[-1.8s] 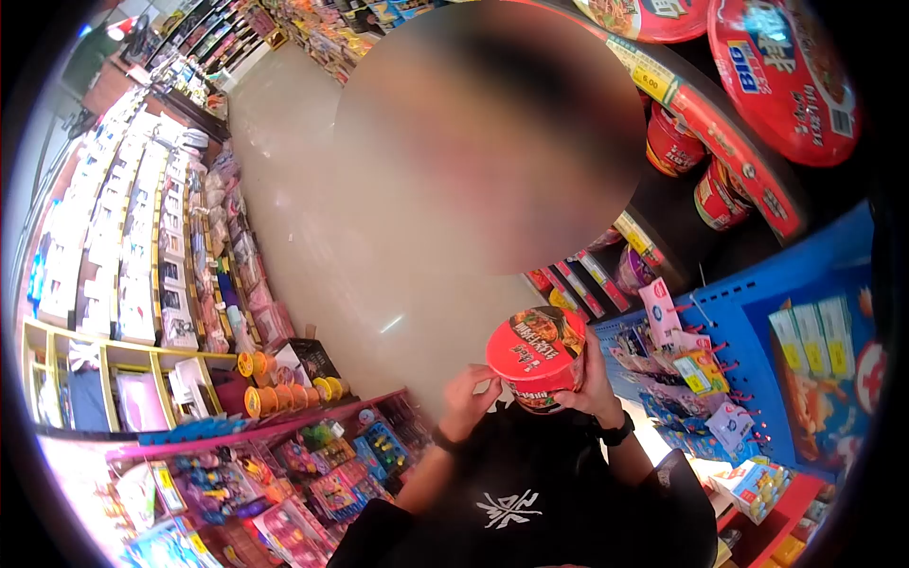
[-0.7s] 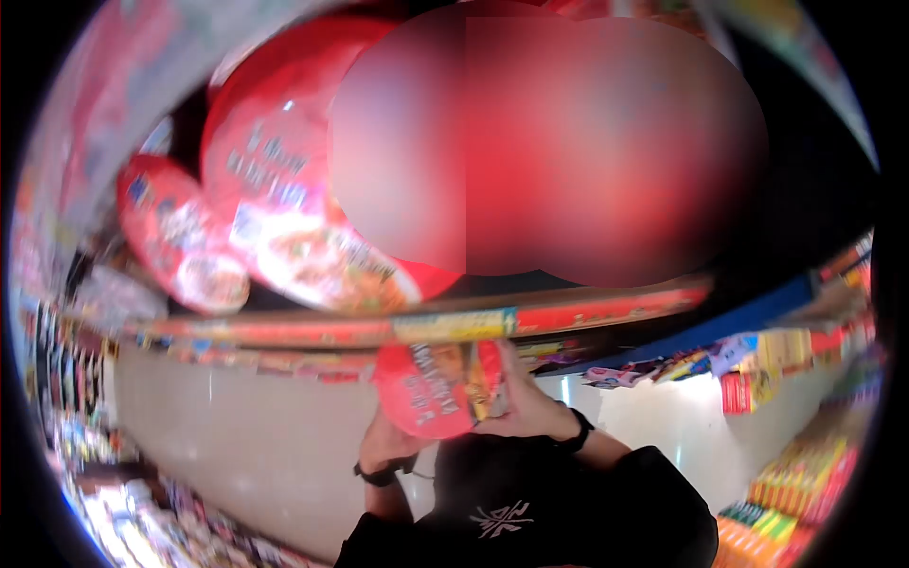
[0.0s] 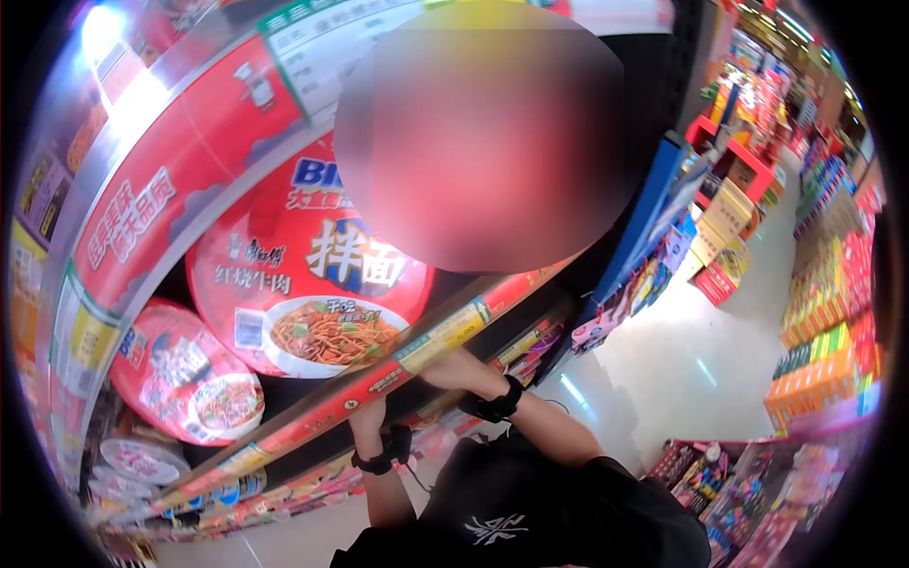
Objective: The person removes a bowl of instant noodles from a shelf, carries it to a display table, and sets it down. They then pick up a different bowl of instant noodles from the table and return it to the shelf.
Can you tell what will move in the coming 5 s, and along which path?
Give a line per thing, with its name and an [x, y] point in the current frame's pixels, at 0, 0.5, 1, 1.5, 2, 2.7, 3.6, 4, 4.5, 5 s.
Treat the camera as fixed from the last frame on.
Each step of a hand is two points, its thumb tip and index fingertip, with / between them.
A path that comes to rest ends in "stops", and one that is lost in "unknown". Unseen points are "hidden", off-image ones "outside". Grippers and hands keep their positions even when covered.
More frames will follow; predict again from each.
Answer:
red instant noodle bowl: [411, 381] [406, 357] [403, 334] [403, 334] [403, 334] hidden hidden hidden hidden hidden
left hand: [385, 375]/[367, 361] [378, 369]/[365, 349] [470, 417]/[439, 401] [657, 413]/[661, 399] [667, 411]/[664, 395] [675, 360]/[671, 356] [701, 301]/[690, 304] [734, 318]/[727, 319] [745, 318]/[739, 320] [770, 286]/[765, 288]
right hand: [407, 364]/[391, 343] [369, 357]/[370, 335] [475, 431]/[467, 414] [666, 423]/[665, 418] [691, 436]/[689, 436] [685, 419]/[681, 425] [726, 386]/[722, 390] [750, 384]/[746, 387] [749, 391]/[744, 394] [774, 349]/[771, 354]

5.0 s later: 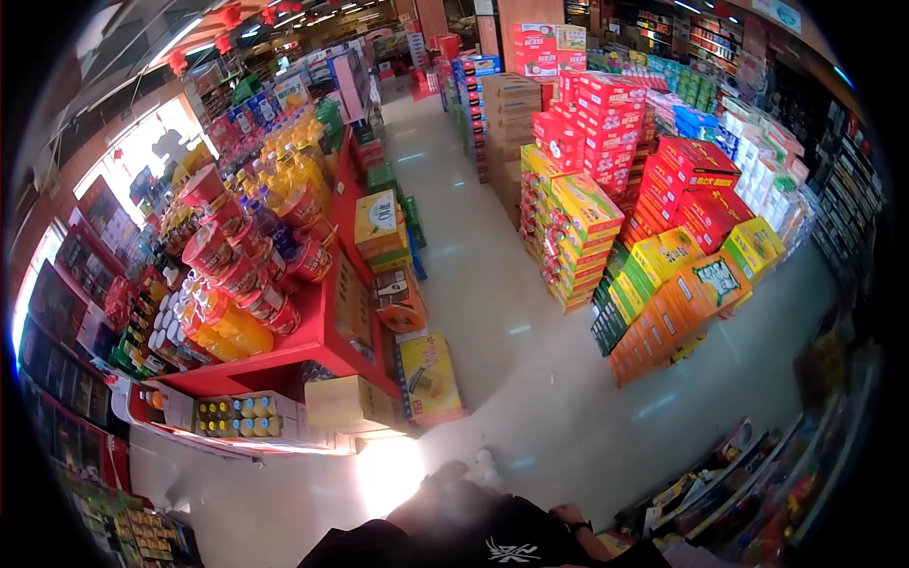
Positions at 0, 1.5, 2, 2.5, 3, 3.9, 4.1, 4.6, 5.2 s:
red instant noodle bowl: [298, 207] [298, 207] [298, 207] [298, 207] [298, 208] [308, 197] [324, 190] [403, 215] [485, 243]
left hand: [469, 468]/[467, 467] [503, 341]/[496, 346] [471, 318]/[471, 326] [373, 238]/[366, 242] [317, 207]/[299, 219] [329, 166]/[299, 187] [346, 151]/[319, 189] [418, 195]/[404, 224] [517, 202]/[508, 227]
right hand: [550, 511]/[552, 513] [581, 326]/[581, 330] [573, 311]/[572, 312] [455, 237]/[448, 238] [335, 199]/[328, 199] [327, 189]/[310, 182] [342, 182]/[323, 178] [394, 183]/[376, 203] [466, 248]/[479, 263]

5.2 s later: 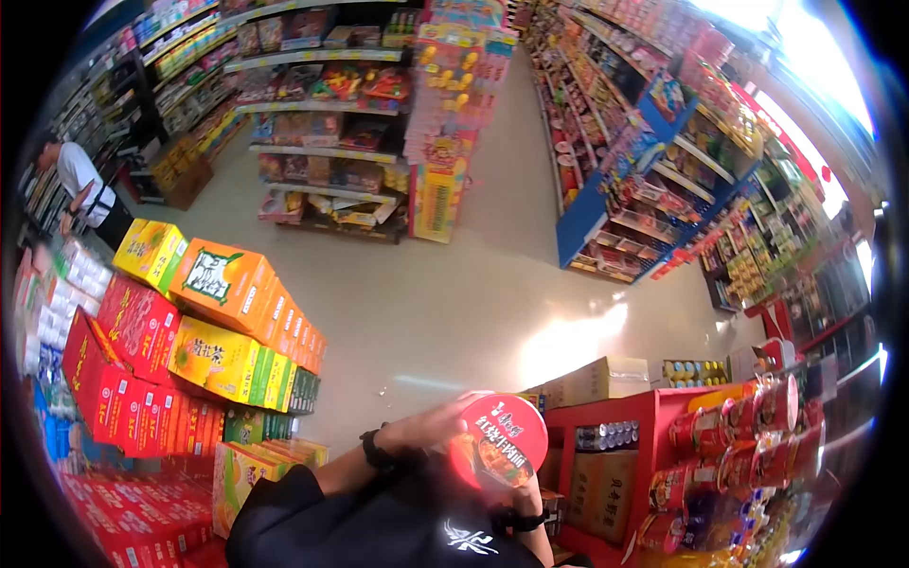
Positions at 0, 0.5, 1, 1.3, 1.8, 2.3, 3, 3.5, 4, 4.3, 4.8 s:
red instant noodle bowl: [497, 442] [480, 410] [517, 318] [532, 281] [540, 242] [538, 176] [533, 160] [548, 158] [570, 152] [571, 156] [575, 123]
left hand: [473, 429]/[498, 399] [451, 379]/[475, 370] [509, 283]/[518, 277] [530, 241]/[530, 244] [532, 197]/[535, 214] [526, 135]/[530, 153] [524, 120]/[531, 141] [541, 119]/[544, 135] [567, 116]/[571, 131] [567, 119]/[570, 131] [567, 91]/[570, 102]

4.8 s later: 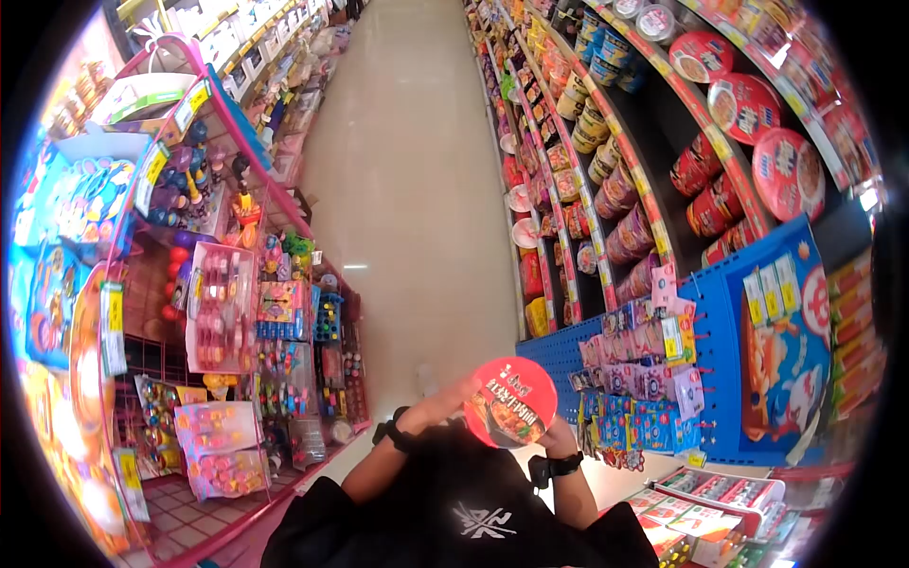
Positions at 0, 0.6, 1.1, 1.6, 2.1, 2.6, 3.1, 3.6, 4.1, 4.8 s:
red instant noodle bowl: [510, 402] [497, 309] [516, 222] [575, 189] [610, 164] [646, 141] [655, 141] [662, 141] stops
left hand: [477, 379]/[494, 374] [468, 270]/[484, 275] [498, 180]/[505, 198] [569, 144]/[577, 154] [608, 143]/[612, 144] [640, 119]/[651, 112] [649, 130]/[655, 130] [649, 127]/[661, 122] [545, 220]/[546, 225] [518, 275]/[521, 279]
right hand: [538, 409]/[523, 399] [520, 306]/[502, 301] [540, 216]/[522, 214] [594, 196]/[581, 189] [629, 172]/[632, 167] [668, 149]/[661, 148] [659, 128]/[663, 133] [637, 140]/[656, 153] [543, 265]/[546, 276] [459, 348]/[472, 346]

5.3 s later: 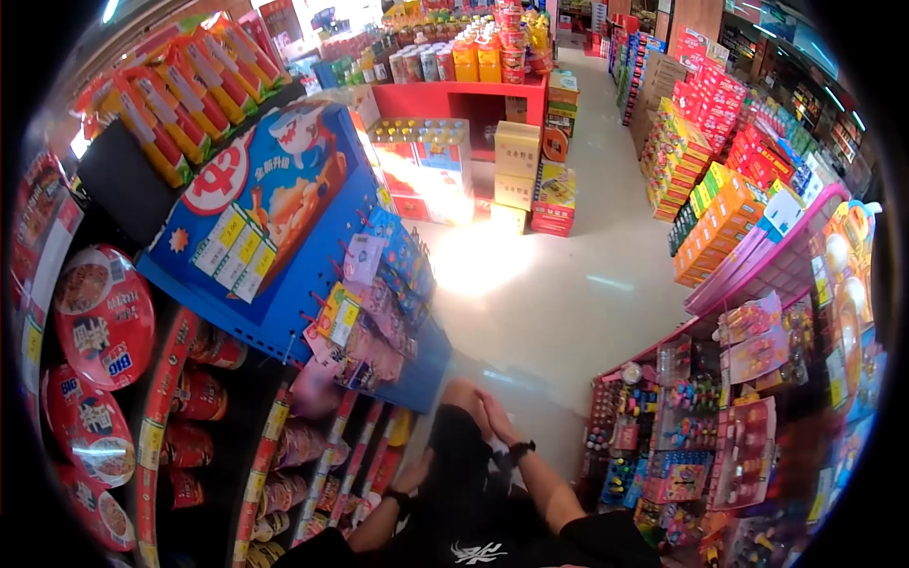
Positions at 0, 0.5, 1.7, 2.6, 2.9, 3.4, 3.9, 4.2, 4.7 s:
left hand: [430, 451]/[433, 455] [449, 446]/[446, 444] [551, 363]/[545, 358] [556, 263]/[550, 273] [547, 254]/[541, 267] [546, 242]/[545, 249] [583, 188]/[580, 193] [579, 176]/[576, 184] [571, 160]/[570, 165]
right hand: [488, 392]/[481, 388] [552, 459]/[561, 459] [600, 405]/[598, 411] [611, 320]/[610, 328] [620, 288]/[620, 296] [619, 277]/[618, 288] [636, 241]/[634, 249] [642, 232]/[640, 237] [645, 199]/[645, 205]

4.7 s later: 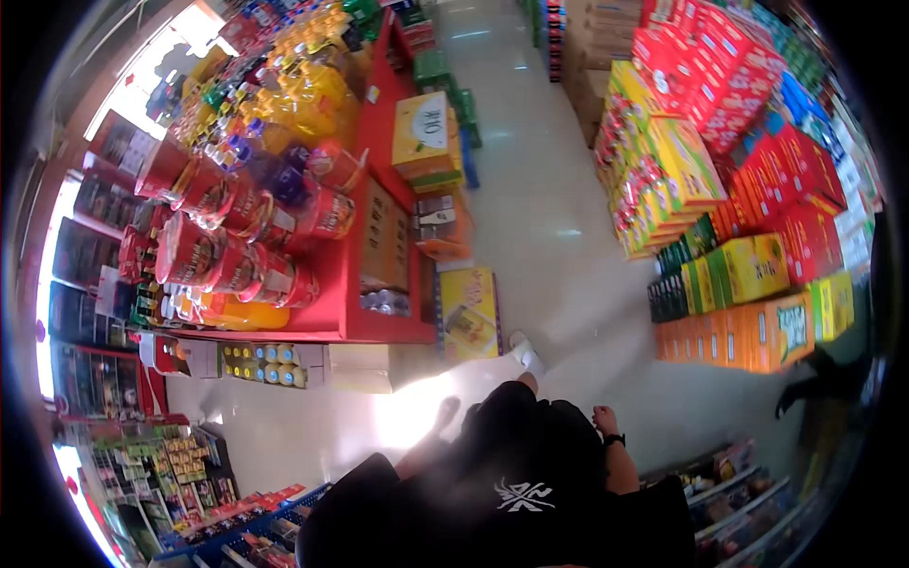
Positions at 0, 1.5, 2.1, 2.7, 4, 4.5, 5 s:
red instant noodle bowl: [327, 213] [319, 218] [348, 235] [544, 409] [465, 556] outside outside
left hand: [454, 402]/[456, 402] [316, 228]/[314, 232] [327, 245]/[316, 256] [577, 446]/[519, 443] outside/[477, 565] outside outside
right hand: [592, 406]/[594, 408] [328, 198]/[332, 199] [374, 217]/[357, 231] unknown

